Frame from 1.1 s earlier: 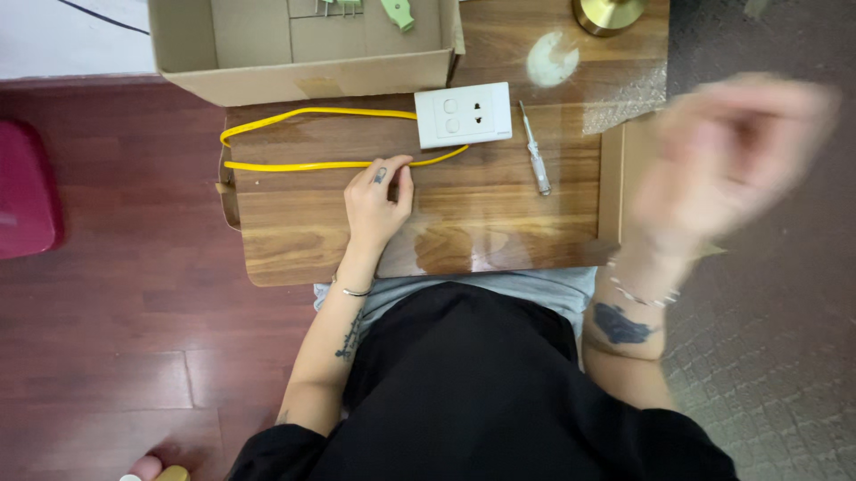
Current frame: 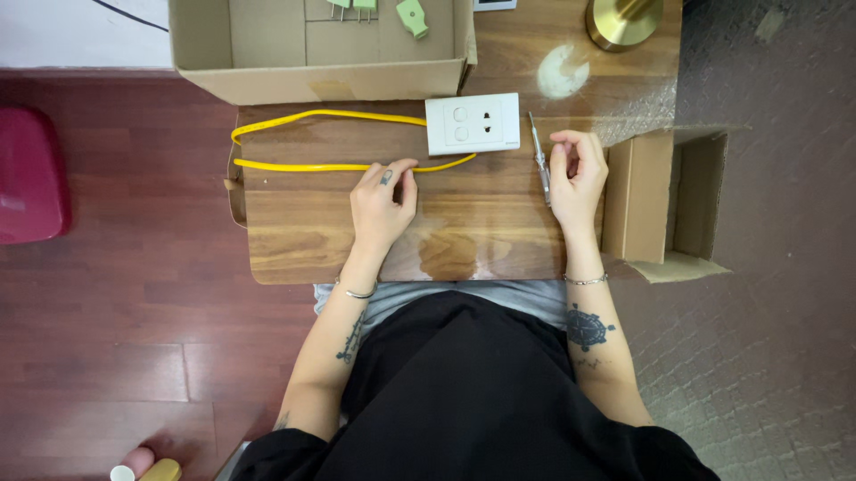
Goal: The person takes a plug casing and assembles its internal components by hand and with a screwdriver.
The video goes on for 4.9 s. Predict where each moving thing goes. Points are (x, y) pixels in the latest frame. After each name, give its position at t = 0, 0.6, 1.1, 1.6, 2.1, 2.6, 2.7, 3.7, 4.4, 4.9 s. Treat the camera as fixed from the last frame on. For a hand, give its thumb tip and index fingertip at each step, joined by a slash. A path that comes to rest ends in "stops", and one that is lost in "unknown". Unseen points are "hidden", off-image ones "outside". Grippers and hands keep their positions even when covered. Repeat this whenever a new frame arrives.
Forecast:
light green plug casing: (412, 17) (412, 17) (412, 17) (424, 7) (441, 48) (467, 179) (470, 181) (473, 195) stops
left hand: (405, 172)/(417, 165) (394, 131)/(408, 118) (389, 9)/(423, 1) (401, 7)/outside (443, 73)/(449, 35) (470, 192)/(443, 202) (473, 195)/(446, 207) (476, 207)/(473, 183) stops
right hand: (558, 143)/(552, 138) (559, 140)/(551, 136) (566, 139)/(556, 137) (568, 141)/(557, 138) (565, 142)/(556, 138) (561, 140)/(553, 137) (560, 141)/(553, 137) (558, 142)/(551, 137) (541, 167)/(552, 161) (533, 172)/(553, 171)

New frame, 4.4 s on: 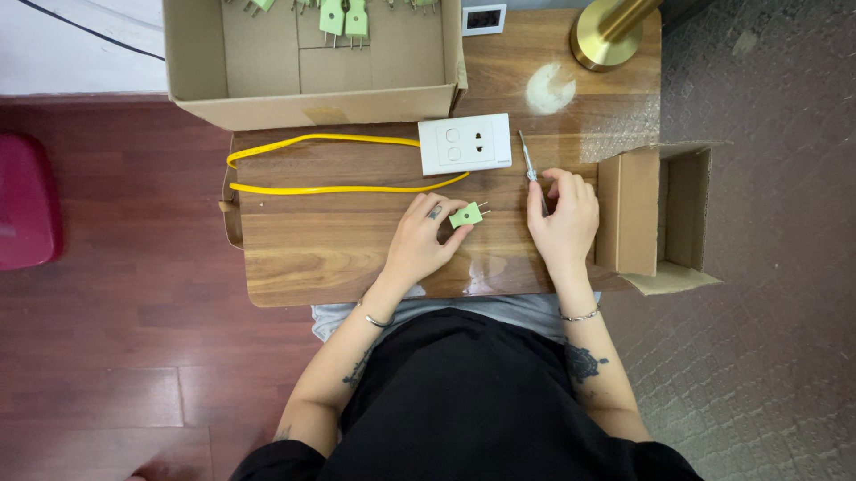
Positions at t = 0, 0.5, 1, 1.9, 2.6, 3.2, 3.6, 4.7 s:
clear-handled tester screwdriver: (531, 175) (532, 176) (532, 175) (532, 175) (532, 174) (552, 193) (509, 206) (491, 203)
right hand: (533, 185)/(544, 179) (525, 190)/(545, 188) (526, 189)/(545, 186) (526, 190)/(544, 183) (527, 190)/(544, 188) (547, 196)/(563, 194) (490, 206)/(502, 201) (472, 201)/(484, 196)

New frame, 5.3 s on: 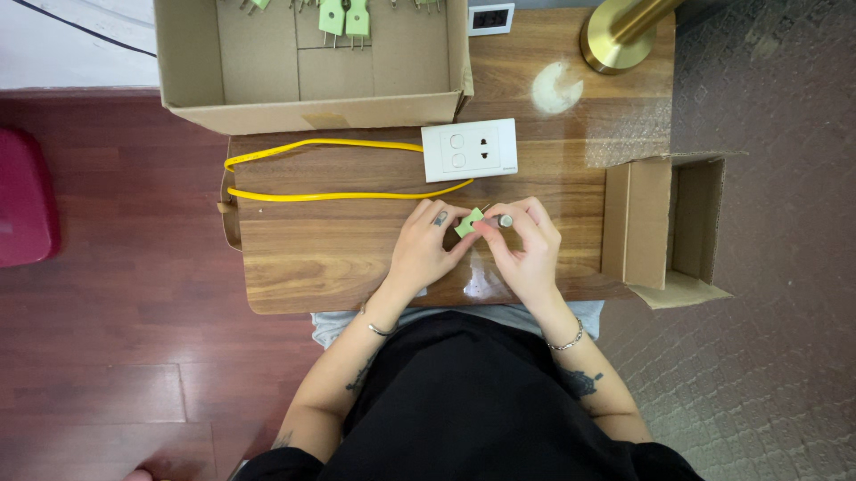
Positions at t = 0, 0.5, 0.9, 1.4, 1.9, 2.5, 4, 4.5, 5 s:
right hand: (477, 219)/(486, 215) (477, 225)/(480, 227) (490, 230)/(476, 215) (471, 228)/(486, 218) (493, 227)/(472, 218) (473, 236)/(487, 226) (479, 243)/(493, 226) (508, 218)/(474, 204) (475, 240)/(485, 220)

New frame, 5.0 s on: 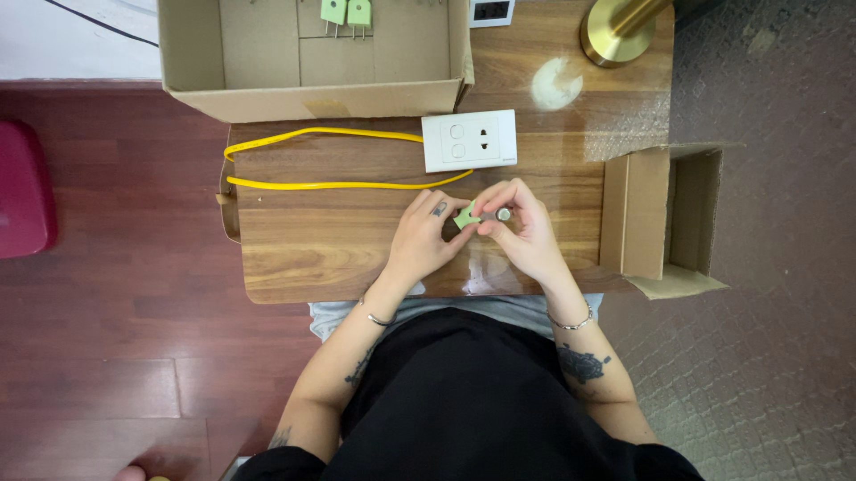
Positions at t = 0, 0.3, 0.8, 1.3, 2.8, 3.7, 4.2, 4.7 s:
clear-handled tester screwdriver: (491, 215) (490, 209) (496, 216) (487, 208) (488, 214) (482, 210) (488, 209) (564, 202)
right hand: (474, 227)/(485, 208) (498, 212)/(474, 193) (475, 226)/(488, 210) (496, 211)/(474, 186) (468, 222)/(485, 206) (478, 214)/(484, 201) (482, 213)/(490, 199) (560, 195)/(586, 196)

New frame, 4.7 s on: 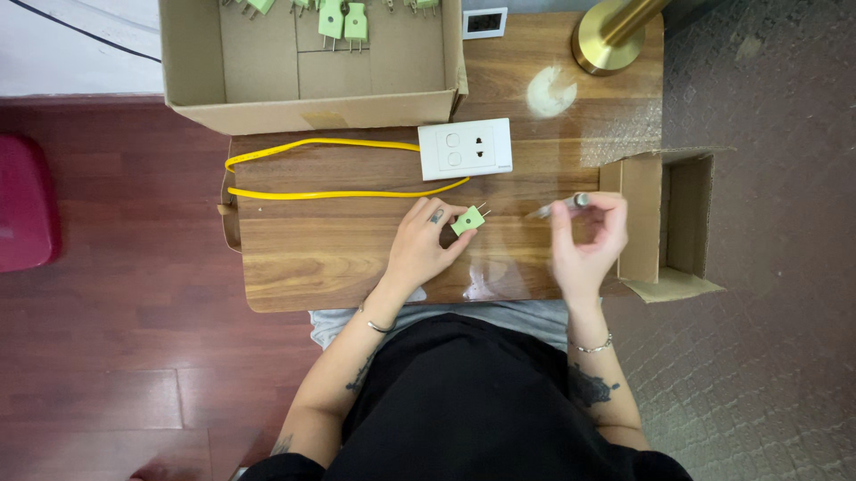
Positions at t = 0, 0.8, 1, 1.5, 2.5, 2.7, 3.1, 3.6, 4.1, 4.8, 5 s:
clear-handled tester screwdriver: (558, 207) (557, 166) stops
left hand: (471, 232)/(466, 213) (471, 232)/(466, 213) (470, 232)/(466, 212) (471, 231)/(465, 212) (468, 234)/(468, 208) (467, 236)/(466, 208) (464, 234)/(462, 211) (459, 248)/(461, 224) stops
right hand: (554, 200)/(580, 200) (551, 189)/(560, 184) (528, 198)/(532, 195) outside (507, 211)/(503, 203) (517, 200)/(512, 190) (507, 203)/(501, 197) (501, 214)/(494, 207) (473, 243)/(475, 219) stops

